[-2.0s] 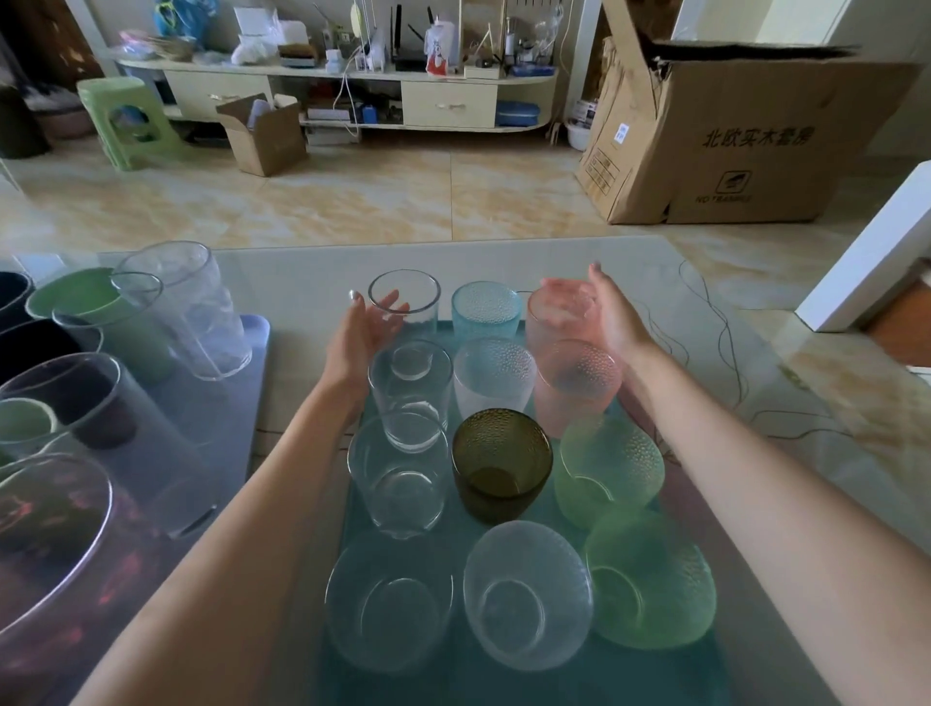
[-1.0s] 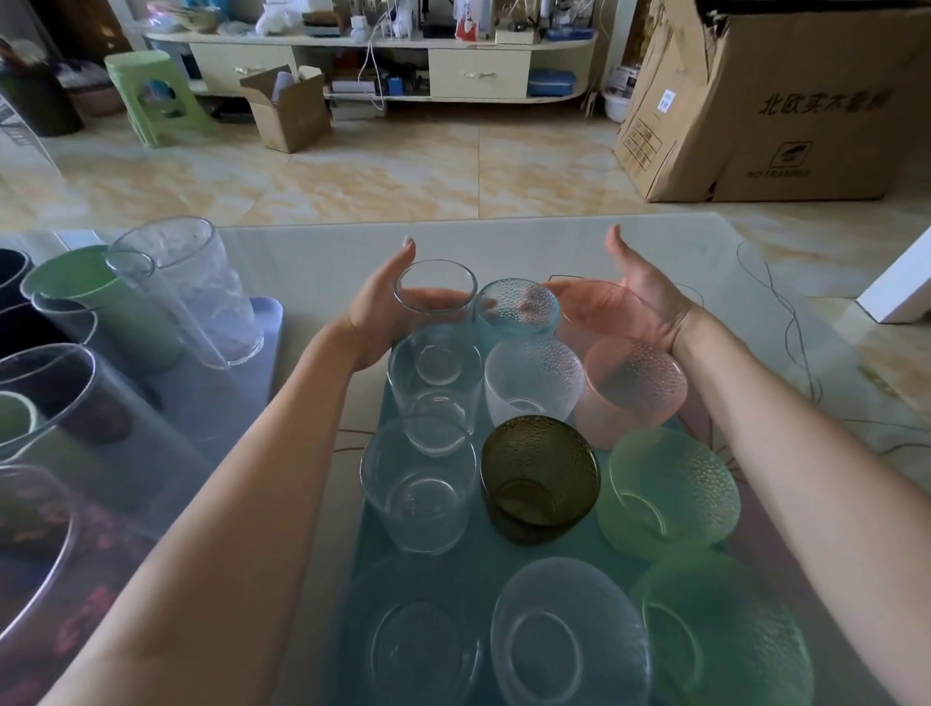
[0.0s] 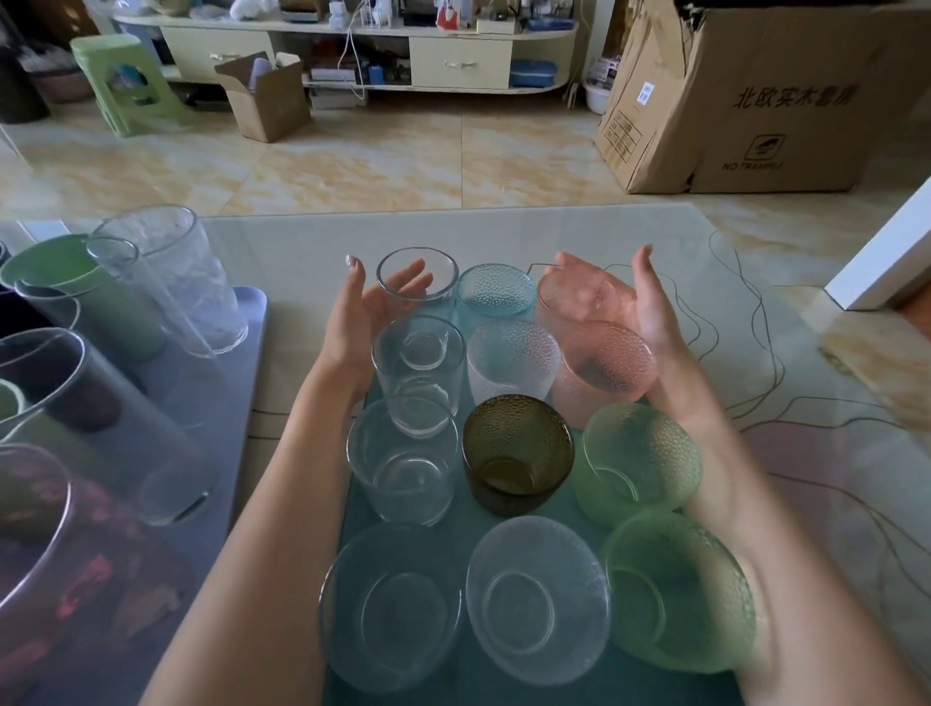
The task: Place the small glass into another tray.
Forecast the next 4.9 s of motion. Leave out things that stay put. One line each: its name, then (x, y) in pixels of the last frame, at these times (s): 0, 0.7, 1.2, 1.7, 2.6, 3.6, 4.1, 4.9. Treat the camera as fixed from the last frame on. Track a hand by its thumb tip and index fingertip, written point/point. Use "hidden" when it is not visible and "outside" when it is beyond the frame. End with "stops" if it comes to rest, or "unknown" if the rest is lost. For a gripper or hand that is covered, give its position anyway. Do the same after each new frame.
left hand: (356, 261)/(424, 272) (259, 477)/(305, 439) (289, 606)/(244, 531) (250, 591)/(241, 514) (284, 379)/(336, 367) (338, 288)/(359, 277) (342, 275)/(382, 267) (344, 287)/(388, 280)
right hand: (638, 248)/(556, 263) (798, 511)/(741, 471) (731, 649)/(767, 614) (796, 633)/(841, 596) (717, 369)/(664, 363) (628, 273)/(583, 287) (618, 272)/(597, 298) (523, 274)/(509, 279)

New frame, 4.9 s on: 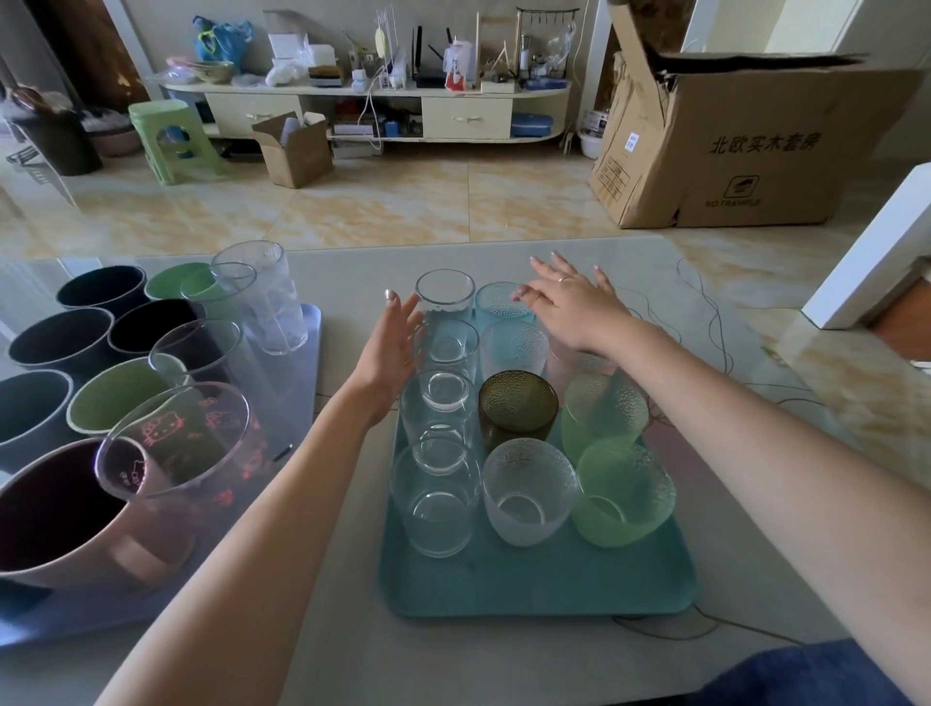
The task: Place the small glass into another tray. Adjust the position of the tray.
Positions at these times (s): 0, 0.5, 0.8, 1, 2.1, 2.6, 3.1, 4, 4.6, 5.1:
teal tray: (531, 463) (531, 463) (531, 463) (531, 463) (530, 454) (530, 457) (558, 436) (603, 403) stops
lavender tray: (153, 466) (153, 466) (153, 466) (153, 466) (153, 466) (153, 466) (153, 466) (153, 466) (168, 473) (194, 480)
left hand: (393, 294)/(420, 292) (380, 399)/(390, 377) (412, 394)/(432, 384) (415, 399)/(449, 398) (459, 557)/(417, 431) (413, 567)/(418, 438) (415, 487)/(430, 423) (425, 329)/(439, 326) outside outside
right hand: (520, 286)/(510, 292) (655, 386)/(650, 406) (643, 423)/(643, 454) (633, 394)/(633, 440) (656, 483)/(668, 511) (656, 490)/(664, 508) (672, 435)/(660, 432) (769, 360)/(756, 337) (282, 454)/(311, 448) (301, 454)/(325, 456)

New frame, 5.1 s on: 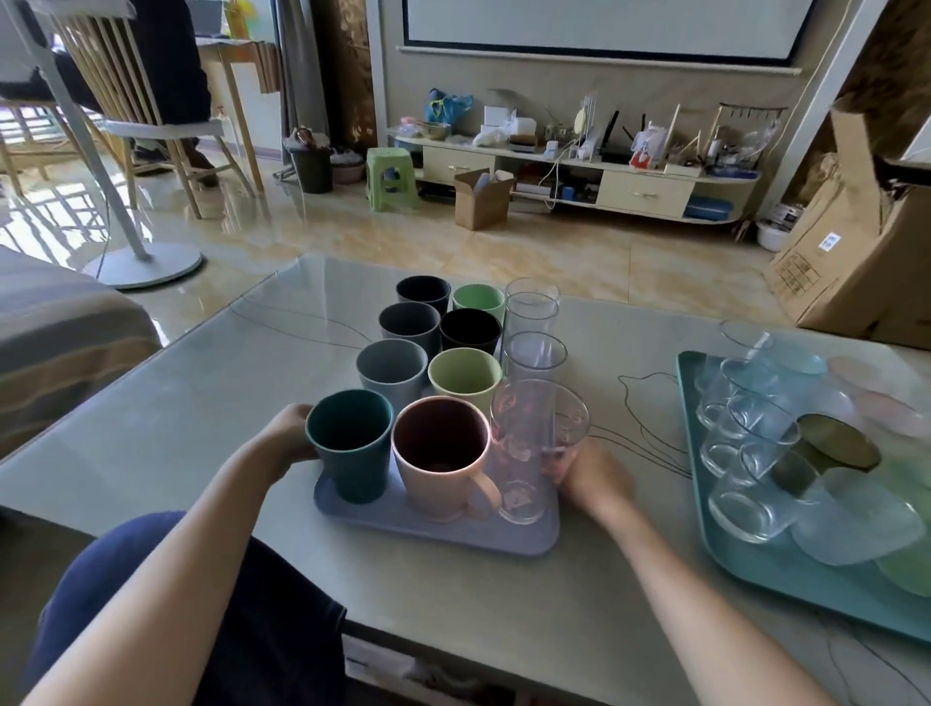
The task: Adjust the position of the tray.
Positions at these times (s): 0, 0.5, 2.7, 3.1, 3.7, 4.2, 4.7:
lavender tray: (444, 448) (528, 465) stops
left hand: (334, 439)/(339, 430) (413, 452)/(422, 445) unknown
right hand: (540, 453)/(549, 462) (612, 494)/(621, 494) unknown

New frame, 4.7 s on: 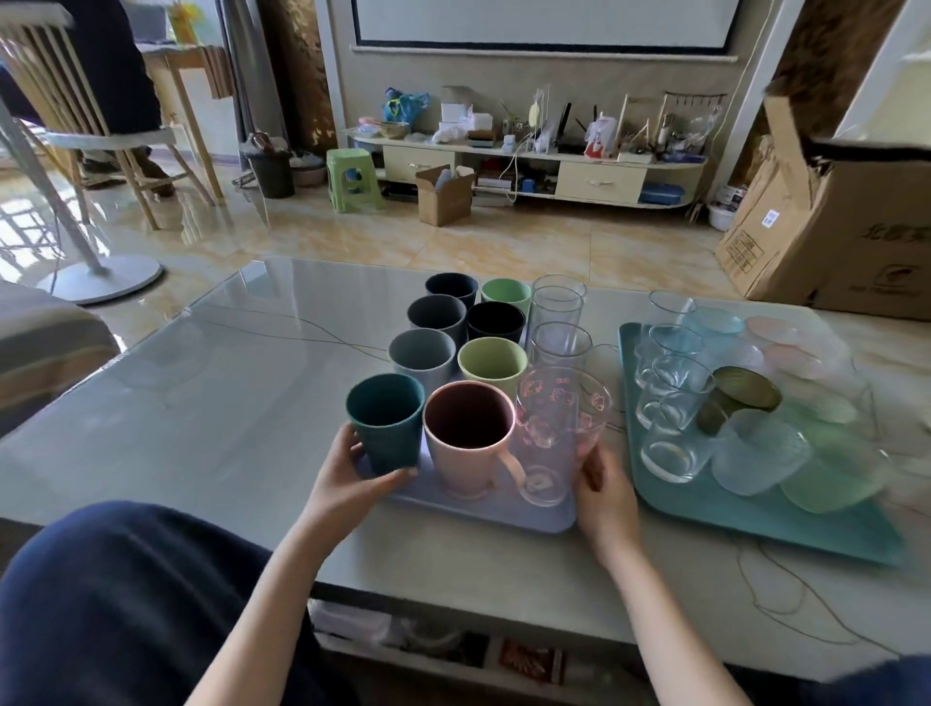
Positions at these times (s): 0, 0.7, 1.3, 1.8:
lavender tray: (477, 429) (477, 430) (474, 428) (505, 407)
left hand: (416, 475)/(386, 415) (408, 469)/(384, 425) (398, 486)/(376, 429) (435, 468)/(410, 412)
right hand: (563, 468)/(567, 441) (573, 472)/(567, 445) (570, 486)/(571, 447) (602, 461)/(599, 444)

